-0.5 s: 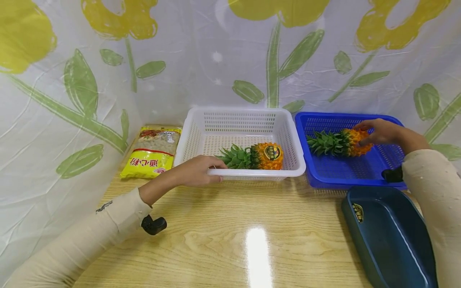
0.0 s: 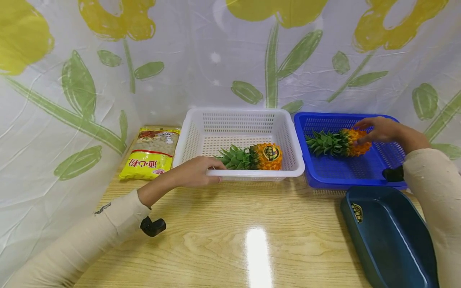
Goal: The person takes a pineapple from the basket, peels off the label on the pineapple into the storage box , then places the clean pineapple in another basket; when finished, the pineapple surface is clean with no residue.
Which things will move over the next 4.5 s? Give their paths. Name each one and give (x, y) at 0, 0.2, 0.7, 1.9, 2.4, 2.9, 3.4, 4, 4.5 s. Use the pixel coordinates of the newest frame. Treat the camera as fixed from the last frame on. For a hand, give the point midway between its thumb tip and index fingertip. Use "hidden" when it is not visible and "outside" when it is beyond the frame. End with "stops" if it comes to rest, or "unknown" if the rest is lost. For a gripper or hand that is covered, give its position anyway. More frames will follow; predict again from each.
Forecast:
left hand: (219, 177) (219, 177) (219, 177) (209, 163) (191, 145) (185, 149) (191, 154) stops
right hand: (345, 135) (347, 132) (345, 125) (310, 130) (297, 136) (280, 139) (265, 142) (252, 143) (246, 148)

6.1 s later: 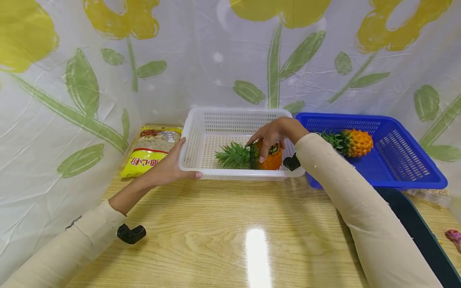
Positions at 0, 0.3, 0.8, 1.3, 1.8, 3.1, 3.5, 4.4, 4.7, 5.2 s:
pineapple with green crown: (256, 156) (256, 154) (256, 154) (255, 154) (254, 146) (267, 157) (269, 175) (268, 213) (268, 215) (264, 213)
round black and gold label: (274, 149) (274, 147) (273, 147) (273, 147) (267, 137) (288, 149) (294, 166) (292, 209) (289, 210) (283, 208)
right hand: (248, 152) (249, 151) (249, 151) (249, 151) (249, 144) (264, 154) (266, 171) (268, 210) (266, 211) (262, 209)

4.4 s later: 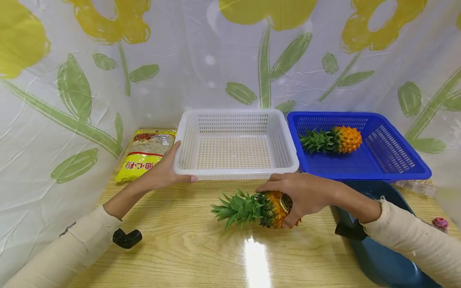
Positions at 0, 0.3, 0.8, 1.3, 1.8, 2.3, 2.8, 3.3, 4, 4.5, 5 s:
round black and gold label: (285, 204) (282, 206) (277, 204) (277, 203) (276, 203) (276, 202) stops
left hand: (192, 157) (192, 158) (192, 157) (193, 158) (187, 157) (192, 155) (219, 180) (236, 199) (240, 207) stops
right hand: (263, 207) (261, 208) (257, 206) (257, 205) (256, 205) (256, 203) (256, 203) (256, 203) (256, 203) (256, 202) (262, 195)

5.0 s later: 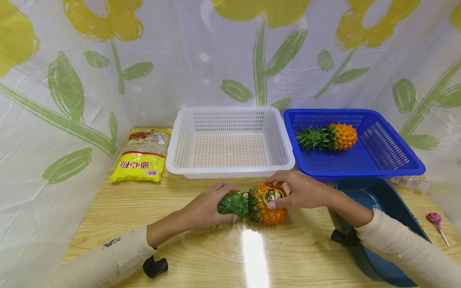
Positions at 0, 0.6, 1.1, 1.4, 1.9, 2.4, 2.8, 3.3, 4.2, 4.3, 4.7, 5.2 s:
round black and gold label: (272, 197) (272, 198) (271, 199) (271, 198) (271, 198) (269, 199) (272, 196) (283, 192) (313, 185) (315, 186) (327, 189) (348, 202)
right hand: (259, 193) (269, 194) (268, 194) (268, 194) (270, 194) (272, 199) (275, 198) (284, 191) (312, 182) (315, 182) (326, 185) (348, 196)

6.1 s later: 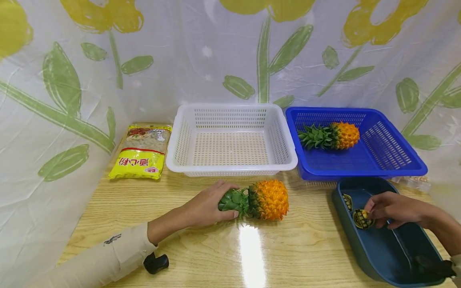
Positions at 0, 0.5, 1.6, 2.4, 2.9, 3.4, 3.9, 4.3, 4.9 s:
right hand: (360, 212) (359, 213) (356, 202) (326, 196) (303, 188) (283, 187) (270, 189) (259, 192) (251, 191)

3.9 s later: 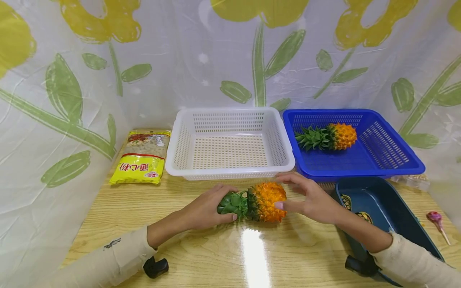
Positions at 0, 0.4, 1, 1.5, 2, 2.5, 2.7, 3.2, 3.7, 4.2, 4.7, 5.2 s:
pineapple with green crown: (254, 203) (253, 203) (253, 203) (253, 203) (253, 203) (253, 205) (253, 205) (257, 207) (273, 204) (290, 197) (301, 186) (310, 169)
left hand: (232, 202) (233, 202) (233, 202) (233, 202) (233, 202) (233, 203) (233, 204) (234, 206) (230, 197) (221, 177) (219, 171) (217, 174)
right hand: (268, 191) (258, 194) (250, 194) (248, 198) (247, 199) (247, 202) (247, 203) (251, 205) (268, 200) (287, 191) (298, 182) (307, 165)

